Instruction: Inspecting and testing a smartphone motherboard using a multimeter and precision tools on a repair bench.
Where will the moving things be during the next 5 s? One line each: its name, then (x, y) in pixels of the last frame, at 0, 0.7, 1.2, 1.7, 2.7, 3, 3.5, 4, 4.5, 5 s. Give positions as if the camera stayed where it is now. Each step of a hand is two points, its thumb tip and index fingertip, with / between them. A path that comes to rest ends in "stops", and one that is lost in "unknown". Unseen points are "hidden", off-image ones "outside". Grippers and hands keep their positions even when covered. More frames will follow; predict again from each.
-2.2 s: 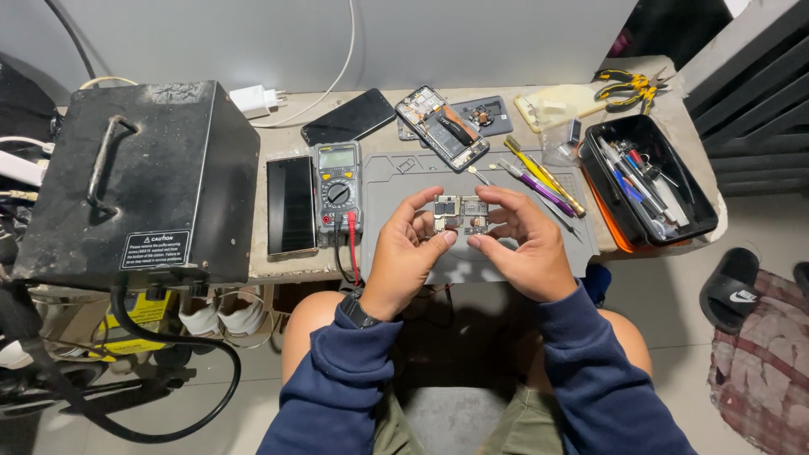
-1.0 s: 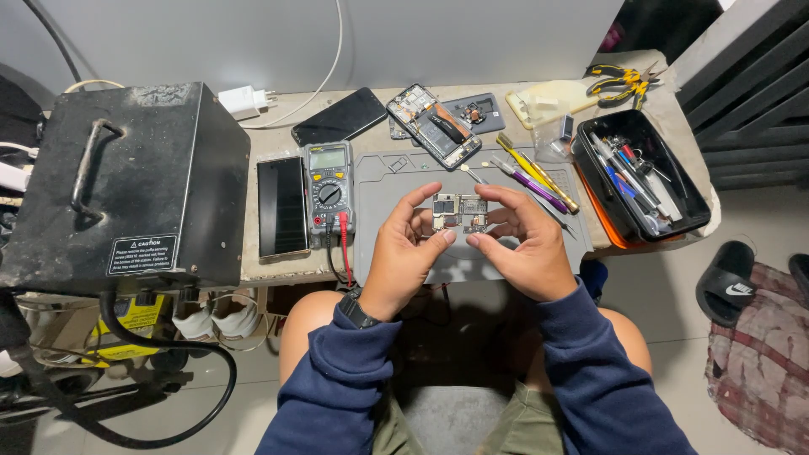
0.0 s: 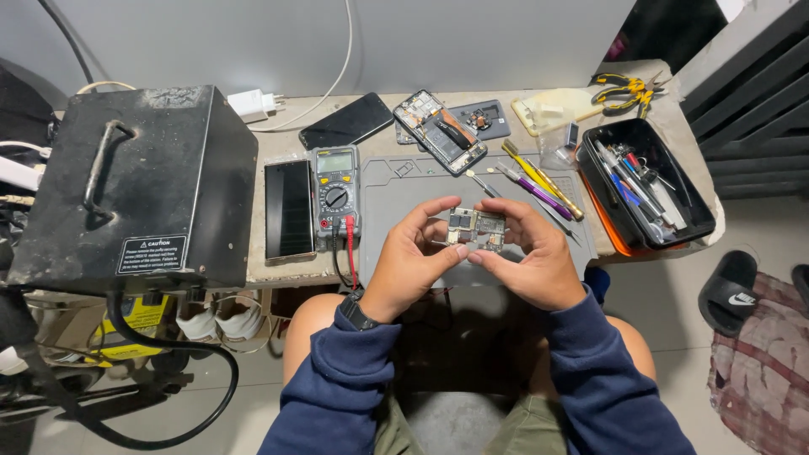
smartphone motherboard: (475, 229) hidden hidden (597, 429) (484, 237) (460, 197) (435, 215) (439, 217) stops
left hand: (466, 251)/(457, 196) (450, 220)/(454, 216) (461, 228)/(457, 232) (436, 217)/(454, 219) (440, 217)/(448, 216) (405, 195)/(437, 201) (423, 203)/(436, 213) (431, 204)/(442, 216) (430, 205)/(441, 217) (435, 208)/(445, 214)
right hand: (470, 255)/(486, 200) (590, 449)/(539, 425) (643, 433)/(609, 444) (650, 423)/(656, 412) (573, 361)/(567, 306) (461, 219)/(460, 175) (440, 237)/(428, 193) (442, 239)/(438, 194) (439, 240)/(437, 195) (444, 235)/(446, 191)

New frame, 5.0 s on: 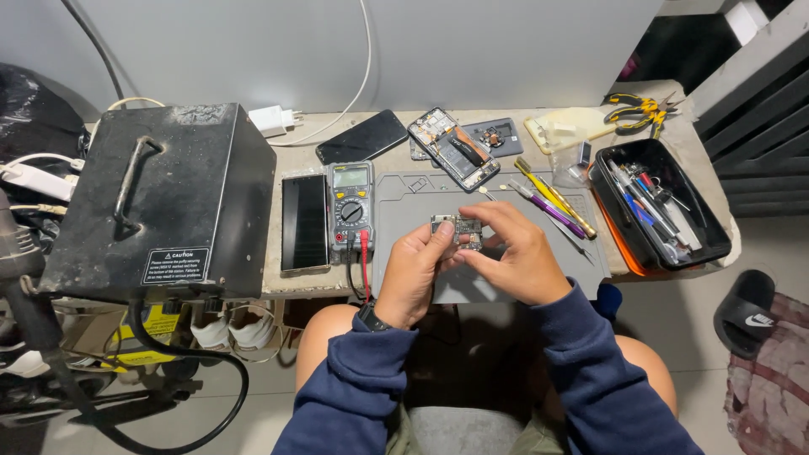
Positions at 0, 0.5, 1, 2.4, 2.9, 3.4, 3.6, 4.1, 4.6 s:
smartphone motherboard: (456, 233) (464, 229) (438, 219) (424, 229) (418, 232) (413, 229) (411, 228) (422, 229) (452, 230)
opened phone chassis with battery: (453, 149) (453, 149) (453, 149) (441, 145) (440, 138) (448, 142) (464, 199) (457, 239) (470, 268)
left hand: (449, 224)/(458, 230) (460, 238)/(457, 207) (428, 217)/(431, 197) (397, 205)/(430, 207) (391, 206)/(424, 211) (388, 205)/(421, 209) (389, 207)/(422, 206) (399, 207)/(427, 204) (447, 215)/(447, 210)
right hand: (458, 252)/(460, 208) (464, 252)/(470, 209) (544, 214)/(543, 197) (443, 169)/(457, 129) (435, 159)/(455, 121) (442, 168)/(465, 122) (456, 219)/(483, 172) (449, 266)/(473, 214) (466, 253)/(469, 218)

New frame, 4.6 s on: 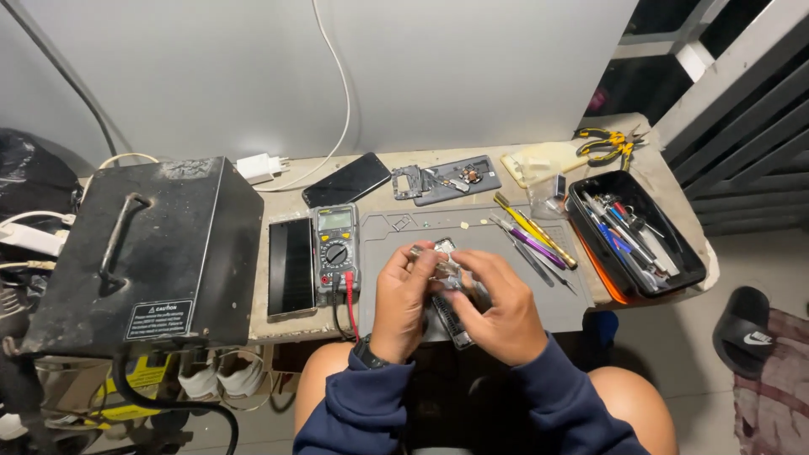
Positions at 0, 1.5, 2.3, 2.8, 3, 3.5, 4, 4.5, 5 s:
smartphone motherboard: (437, 265) (481, 242) (504, 235) (494, 239) (491, 242) (495, 256) (503, 237) (487, 255) (484, 264)
opened phone chassis with battery: (455, 303) (451, 288) (442, 272) (443, 274) (443, 276) (444, 277) (465, 274) stops
left hand: (432, 251)/(433, 245) (438, 323)/(435, 314) (393, 258)/(404, 250) (388, 275)/(407, 259) (388, 274)/(407, 258) (389, 274)/(406, 261) (468, 240)/(471, 228) (467, 257)/(465, 232) (466, 263)/(470, 236)
right hand: (451, 289)/(452, 254) (485, 253)/(493, 235) (505, 254)/(519, 217) (504, 264)/(507, 228) (500, 268)/(503, 233) (511, 279)/(507, 244) (512, 264)/(518, 227) (500, 280)/(507, 231) (497, 286)/(497, 238)

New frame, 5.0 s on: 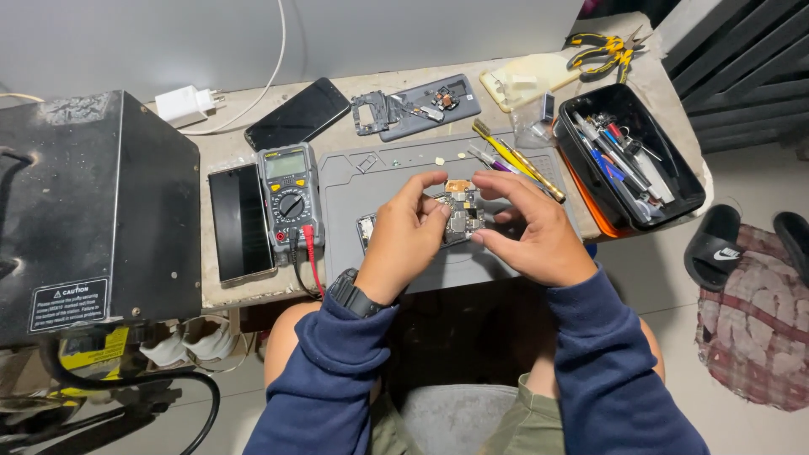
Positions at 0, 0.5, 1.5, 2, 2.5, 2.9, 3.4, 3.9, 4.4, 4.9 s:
left hand: (441, 210)/(443, 178) (404, 197)/(415, 181) (396, 208)/(403, 193) (398, 209)/(403, 193) (400, 211)/(404, 195) (400, 212)/(403, 196) (399, 212)/(404, 195) (399, 211)/(404, 195) (399, 212)/(404, 195) (420, 214)/(424, 193)
right hand: (475, 234)/(474, 179) (488, 232)/(475, 191) (482, 232)/(465, 203) (480, 236)/(467, 208) (474, 238)/(463, 211) (474, 239)/(462, 212) (475, 239)/(460, 212) (469, 236)/(454, 221) (465, 241)/(453, 206) (528, 192)/(513, 177)

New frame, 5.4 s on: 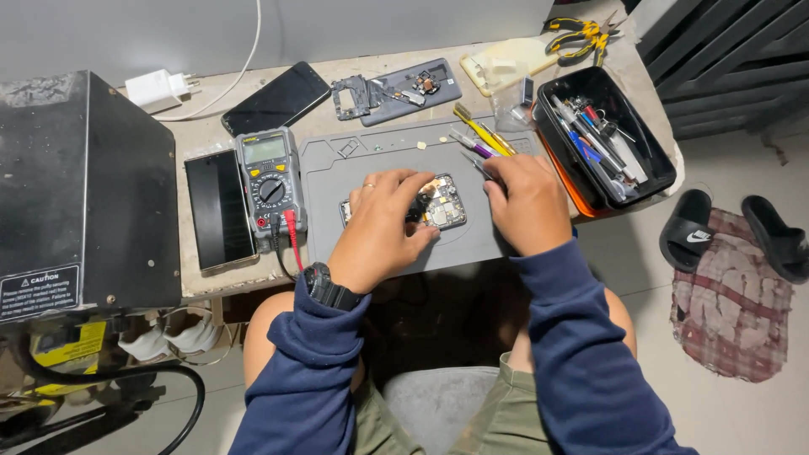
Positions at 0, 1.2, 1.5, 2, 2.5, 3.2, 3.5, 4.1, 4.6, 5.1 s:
smartphone motherboard: (444, 202) (445, 201) (443, 198) (443, 196) (444, 189) (384, 142) (398, 147) (405, 155) (407, 158) (406, 162)
metal tweezers: (485, 171) (507, 178) (484, 228) (482, 231) (529, 190) (480, 199) (471, 198) (468, 189) (455, 195) (444, 216)
left hand: (431, 233)/(431, 178) (437, 231)/(431, 171) (437, 230)/(431, 170) (436, 229)/(431, 168) (451, 212)/(440, 157) (399, 152)/(376, 129) (412, 160)/(387, 137) (417, 169)/(392, 143) (416, 170)/(393, 146) (416, 171)/(394, 152)
right hand: (489, 185)/(485, 167) (480, 183)/(474, 172) (470, 212)/(459, 208) (469, 208)/(460, 214) (503, 183)/(516, 171) (470, 205)/(478, 188) (462, 208)/(466, 193) (462, 202)/(467, 185) (469, 211)/(458, 206) (459, 227)/(444, 218)

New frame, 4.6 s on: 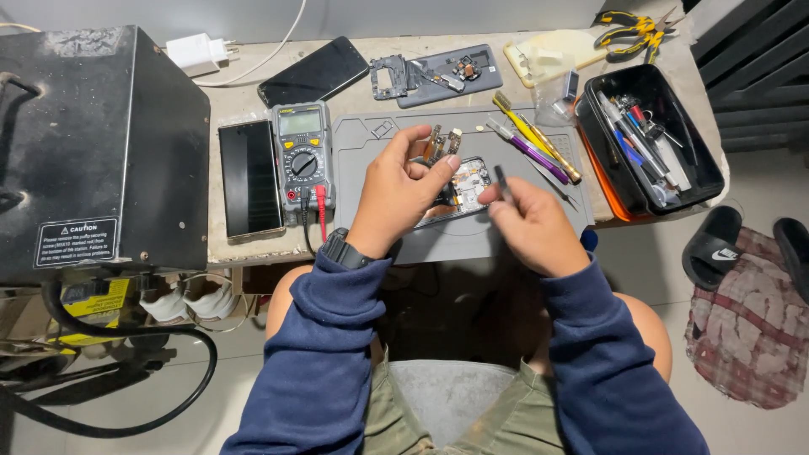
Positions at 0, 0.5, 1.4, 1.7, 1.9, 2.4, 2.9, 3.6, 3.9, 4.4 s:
smartphone motherboard: (440, 147) (438, 151) (441, 146) (451, 158) (449, 158) (449, 156) (449, 157) (450, 158) (454, 154) (475, 181)
metal tweezers: (503, 186) (490, 206) (520, 202) (503, 213) (499, 216) (499, 223) (499, 223) (510, 205) (563, 163) (530, 170)
left hand: (449, 160)/(425, 133) (448, 160)/(426, 140) (453, 160)/(433, 137) (462, 171)/(439, 145) (462, 169)/(439, 145) (462, 169)/(439, 144) (461, 169)/(439, 145) (463, 171)/(440, 145) (466, 174)/(442, 132) (486, 199)/(472, 142)
right hand: (497, 206)/(486, 200) (485, 221)/(470, 211) (492, 209)/(502, 197) (481, 215)/(479, 210) (479, 216)/(476, 213) (482, 216)/(471, 219) (480, 220)/(472, 221) (486, 215)/(490, 203) (538, 184)/(533, 171) (537, 190)/(542, 176)

